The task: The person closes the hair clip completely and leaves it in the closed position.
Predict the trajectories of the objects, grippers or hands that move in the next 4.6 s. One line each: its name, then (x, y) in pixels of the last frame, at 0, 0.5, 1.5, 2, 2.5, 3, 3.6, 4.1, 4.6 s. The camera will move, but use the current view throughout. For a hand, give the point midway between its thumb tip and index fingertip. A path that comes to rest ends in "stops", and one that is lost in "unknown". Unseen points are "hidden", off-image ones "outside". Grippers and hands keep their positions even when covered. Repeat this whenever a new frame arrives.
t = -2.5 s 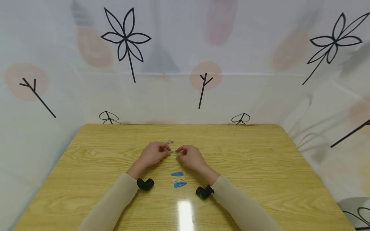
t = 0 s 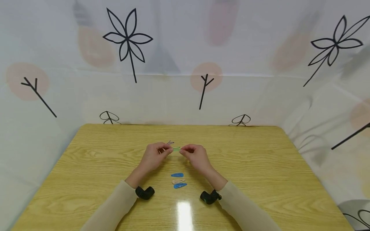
green hair clip: (176, 149) (176, 151) (177, 157) (177, 167) stops
left hand: (177, 150) (177, 152) (179, 158) (179, 167) (178, 168) (178, 165) (182, 157) (190, 151) (194, 153)
right hand: (185, 152) (185, 150) (185, 159) (185, 167) (184, 166) (186, 162) (202, 148) (207, 148) (204, 153)

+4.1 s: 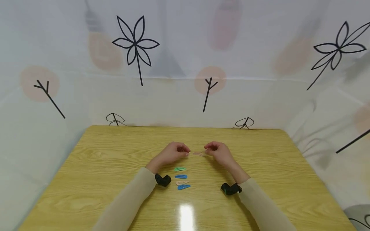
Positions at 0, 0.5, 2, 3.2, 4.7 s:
pink hair clip: (197, 153) (197, 153) (197, 147) (191, 154) (179, 159)
left hand: (194, 153) (198, 155) (199, 148) (192, 156) (181, 159)
right hand: (210, 150) (208, 155) (206, 149) (200, 154) (188, 159)

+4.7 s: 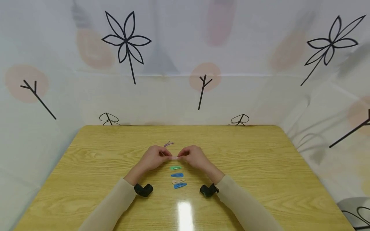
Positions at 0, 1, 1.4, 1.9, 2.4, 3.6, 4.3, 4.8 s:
left hand: (177, 158) (174, 160) (172, 155) (169, 143) (170, 145) (171, 142) (174, 144) (176, 149)
right hand: (184, 158) (182, 160) (185, 153) (181, 143) (177, 145) (177, 142) (180, 143) (183, 148)

